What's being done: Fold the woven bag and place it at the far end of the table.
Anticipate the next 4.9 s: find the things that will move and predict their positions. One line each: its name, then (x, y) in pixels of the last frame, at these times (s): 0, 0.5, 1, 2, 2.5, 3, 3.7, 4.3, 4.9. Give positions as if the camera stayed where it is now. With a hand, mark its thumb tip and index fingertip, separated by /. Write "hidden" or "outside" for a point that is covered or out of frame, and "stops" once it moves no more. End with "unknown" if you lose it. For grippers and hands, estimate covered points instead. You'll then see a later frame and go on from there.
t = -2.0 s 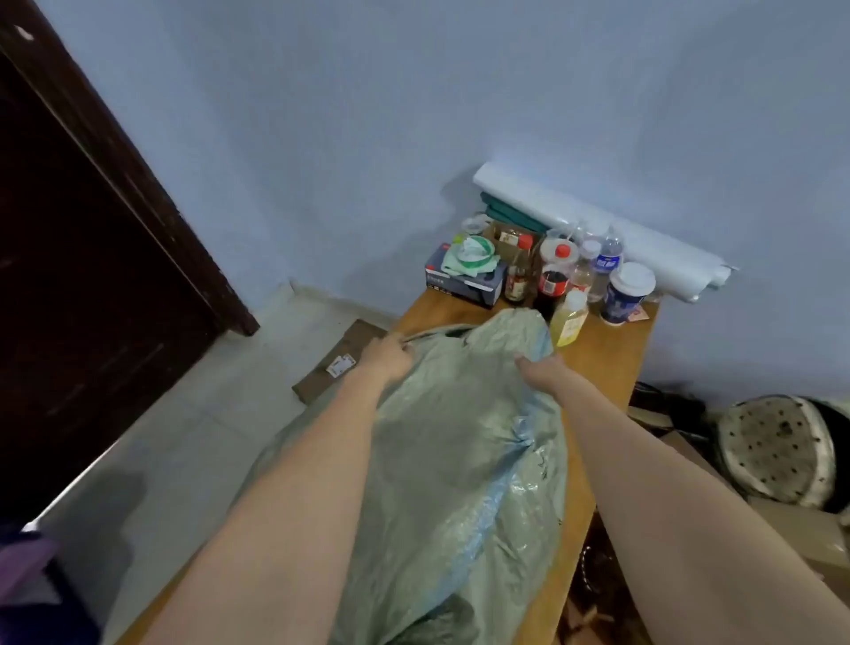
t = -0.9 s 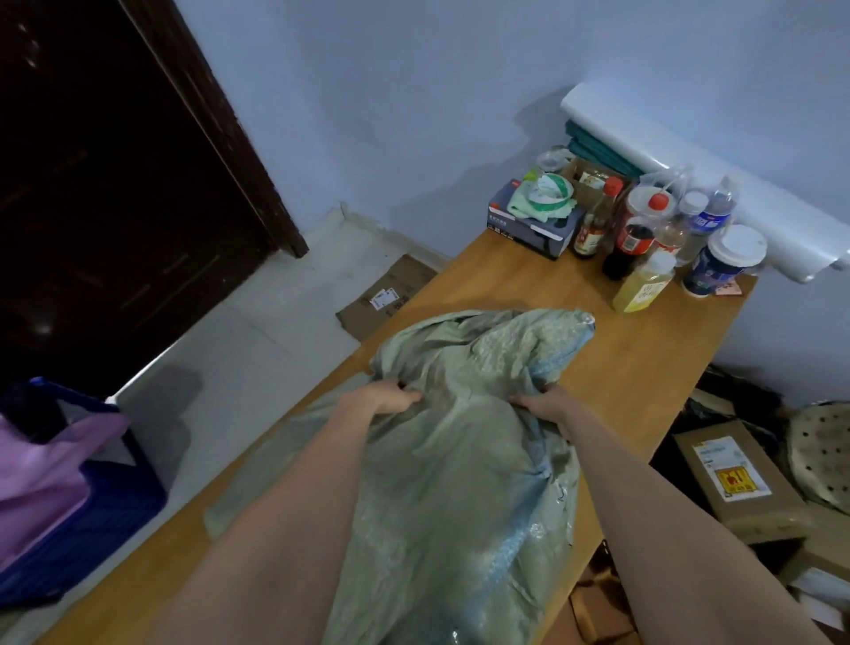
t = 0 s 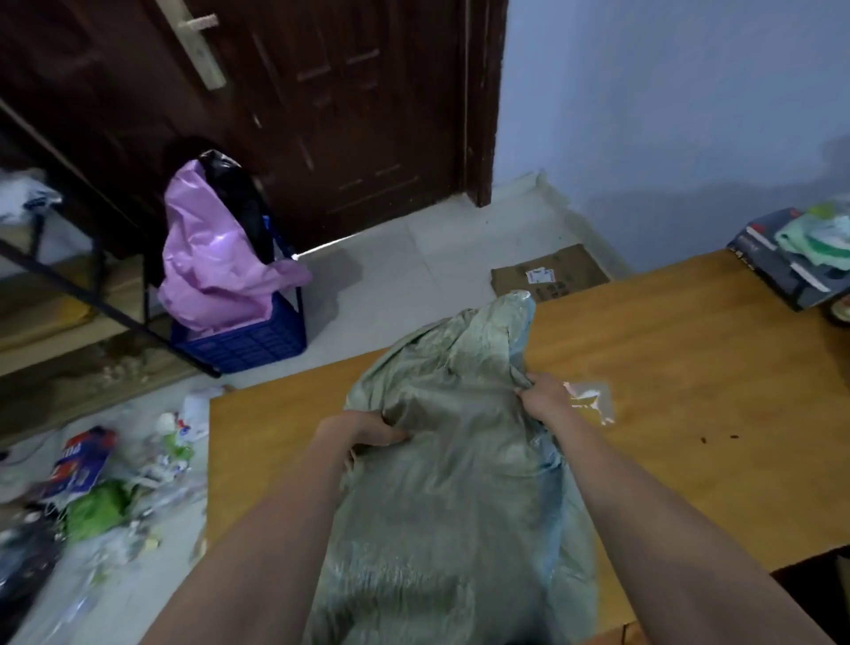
green woven bag: (452, 492) (422, 492) (436, 490) (391, 530) (367, 562) (361, 574) (347, 559) (343, 556) (355, 578)
left hand: (424, 430)/(396, 419) (356, 424)/(345, 434) (381, 368)/(344, 355) (354, 380)/(343, 388) (330, 384)/(348, 383) (342, 368)/(354, 405) (389, 458)/(382, 381) (373, 413)/(367, 351) (361, 412)/(367, 367)
right hand: (516, 386)/(512, 386) (489, 357)/(480, 361) (456, 352)/(491, 361) (451, 378)/(424, 373) (362, 406)/(388, 353) (323, 436)/(327, 382) (322, 353)/(309, 352) (235, 414)/(261, 344) (234, 394)/(249, 302)

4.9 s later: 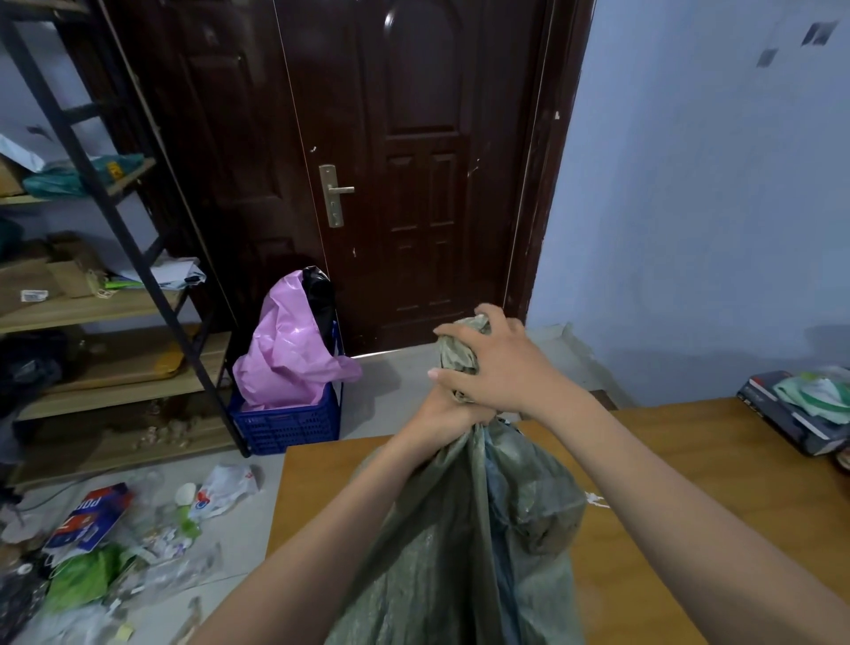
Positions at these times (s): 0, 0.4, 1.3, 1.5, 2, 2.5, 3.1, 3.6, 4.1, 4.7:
green woven bag: (471, 525) (467, 527) (474, 503) (477, 483) (486, 462) (480, 472) (482, 486) (481, 489) (481, 485) (490, 458)
left hand: (480, 415)/(488, 384) (486, 417)/(495, 401) (511, 410)/(479, 334) (512, 391)/(485, 317) (510, 363)/(483, 289) (495, 368)/(491, 326) (507, 384)/(495, 341) (510, 412)/(480, 340) (519, 392)/(489, 325) (521, 363)/(498, 296)
right hand: (430, 371)/(436, 329) (448, 397)/(452, 367) (477, 342)/(469, 331) (475, 317)/(471, 304) (475, 288)/(471, 275) (490, 290)/(518, 232) (464, 350)/(474, 318) (479, 346)/(486, 332) (491, 323)/(488, 323) (498, 286)/(499, 284)

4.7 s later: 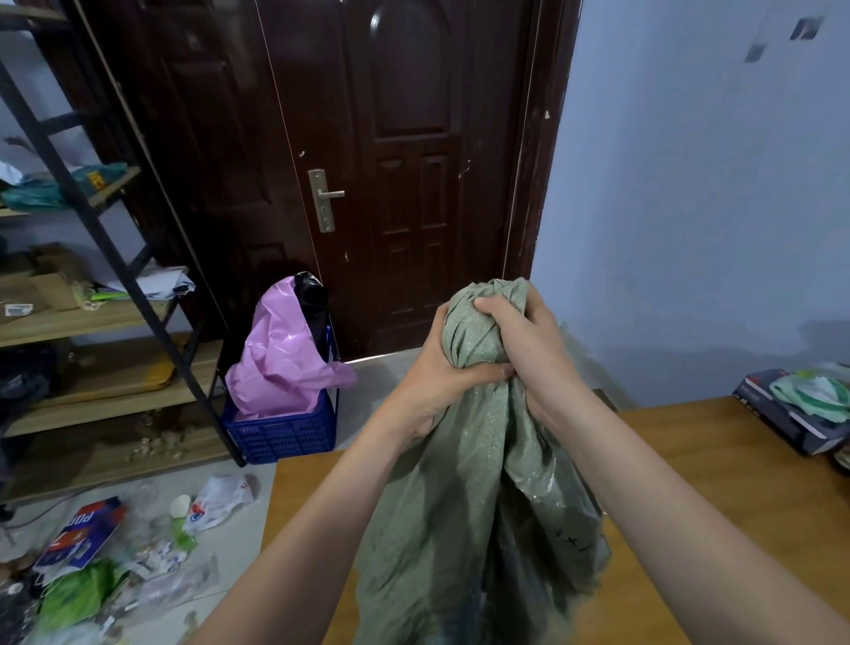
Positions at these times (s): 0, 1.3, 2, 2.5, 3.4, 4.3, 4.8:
green woven bag: (475, 479) (472, 474) (472, 473) (470, 468) (483, 460) (472, 479) (488, 452)
left hand: (505, 378)/(481, 308) (499, 355)/(472, 292) (475, 355)/(438, 298) (457, 334)/(427, 285) (491, 295)/(498, 285) (484, 330)/(465, 316) (520, 381)/(478, 292)
right hand: (480, 299)/(481, 296) (485, 274)/(495, 254) (557, 426)/(577, 434) (529, 413)/(518, 405) (445, 344)/(486, 224) (472, 338)/(478, 293) (489, 292)/(493, 283)

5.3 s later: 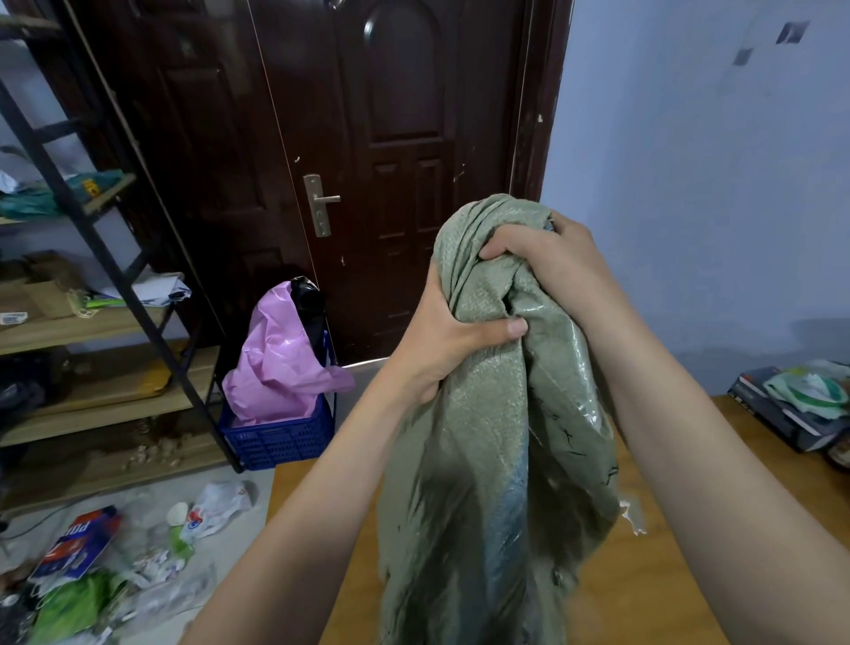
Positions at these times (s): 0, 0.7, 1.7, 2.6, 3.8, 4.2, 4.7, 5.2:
green woven bag: (498, 426) (494, 436) (486, 462) (503, 422) (495, 425) (490, 432) (496, 419) (504, 391)
left hand: (527, 334)/(480, 255) (517, 335)/(465, 256) (490, 339)/(478, 311) (516, 346)/(484, 271) (513, 306)/(466, 258) (506, 298)/(484, 279) (503, 342)/(477, 285) (509, 353)/(466, 261)
right hand: (482, 246)/(491, 230) (483, 253)/(484, 264) (474, 381)/(464, 257) (506, 283)/(507, 257) (478, 314)/(497, 193) (476, 367)/(486, 240) (506, 339)/(501, 252) (518, 290)/(513, 253)

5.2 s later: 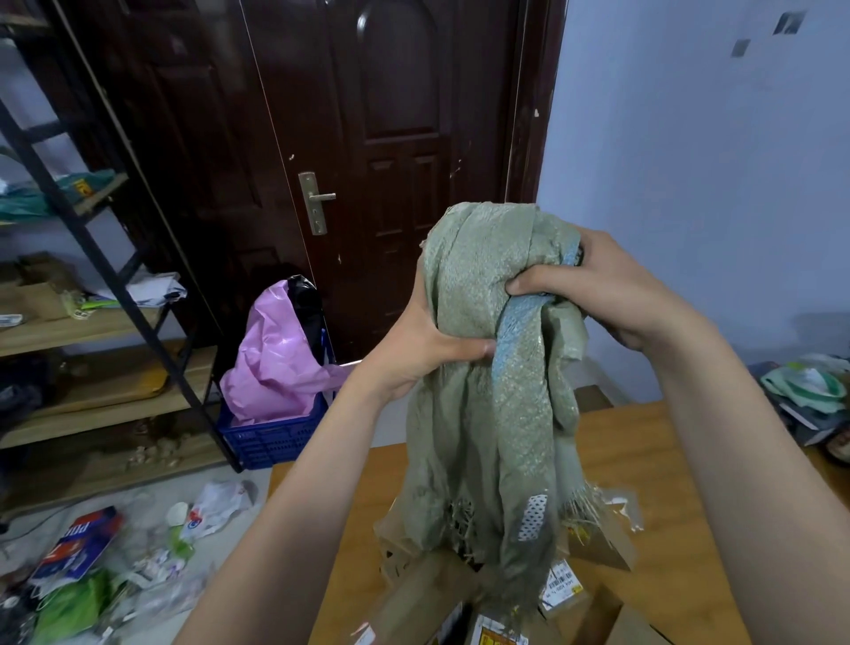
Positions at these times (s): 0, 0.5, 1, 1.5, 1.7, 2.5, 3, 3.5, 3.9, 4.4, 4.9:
green woven bag: (494, 392) (508, 369) (484, 390) (482, 396) (480, 396) (494, 370) (504, 356) (501, 368) (500, 366) (511, 357) (501, 374)
left hand: (499, 354)/(456, 259) (514, 322)/(456, 229) (492, 306)/(435, 237) (483, 289)/(427, 254) (478, 284)/(424, 266) (498, 350)/(446, 255) (508, 318)/(446, 235) (506, 311)/(442, 233) (506, 310)/(446, 230) (514, 328)/(448, 224) (504, 300)/(444, 242)
right hand: (507, 289)/(502, 251) (515, 248)/(505, 226) (500, 246)/(493, 249) (480, 333)/(493, 203) (469, 343)/(479, 226) (511, 283)/(514, 236) (525, 246)/(513, 221) (519, 241)/(505, 235) (525, 235)/(508, 236) (535, 221)/(518, 233) (560, 186)/(534, 193)

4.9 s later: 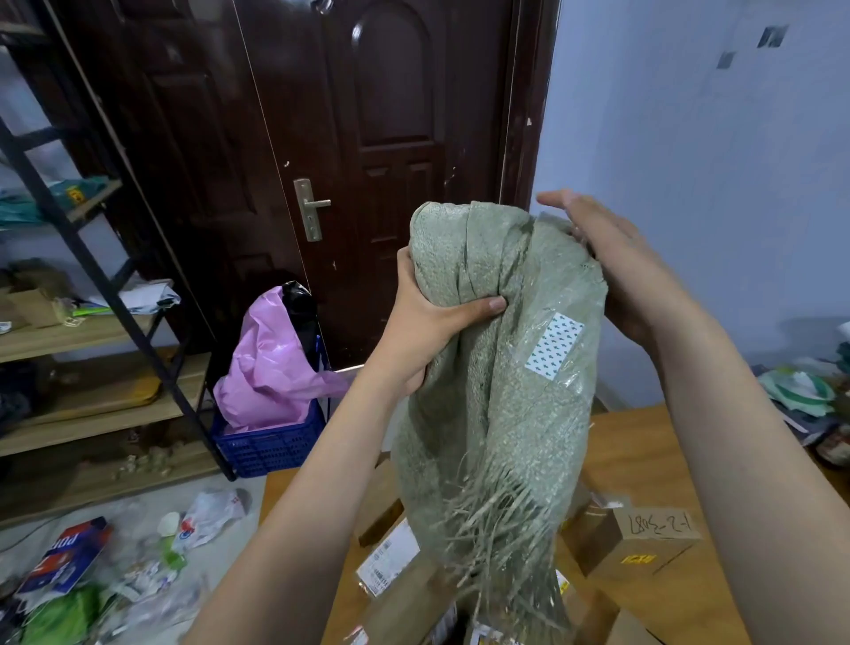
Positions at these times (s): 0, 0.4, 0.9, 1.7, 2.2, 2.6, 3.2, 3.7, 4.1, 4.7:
green woven bag: (498, 379) (477, 379) (472, 372) (463, 357) (455, 356) (475, 348) (466, 344) (492, 347) (515, 349) (671, 378)
left hand: (500, 306)/(440, 249) (491, 310)/(436, 253) (480, 304)/(432, 252) (478, 331)/(408, 236) (474, 307)/(398, 238) (489, 349)/(425, 259) (486, 304)/(412, 262) (502, 359)/(444, 261) (524, 339)/(451, 267) (682, 359)/(612, 313)
right hand: (554, 195)/(529, 202) (510, 293)/(495, 216) (490, 303)/(487, 219) (495, 259)/(478, 282) (474, 345)/(489, 239) (520, 298)/(512, 298) (475, 363)/(500, 253) (508, 327)/(519, 290) (542, 329)/(530, 330) (644, 404)/(743, 334)

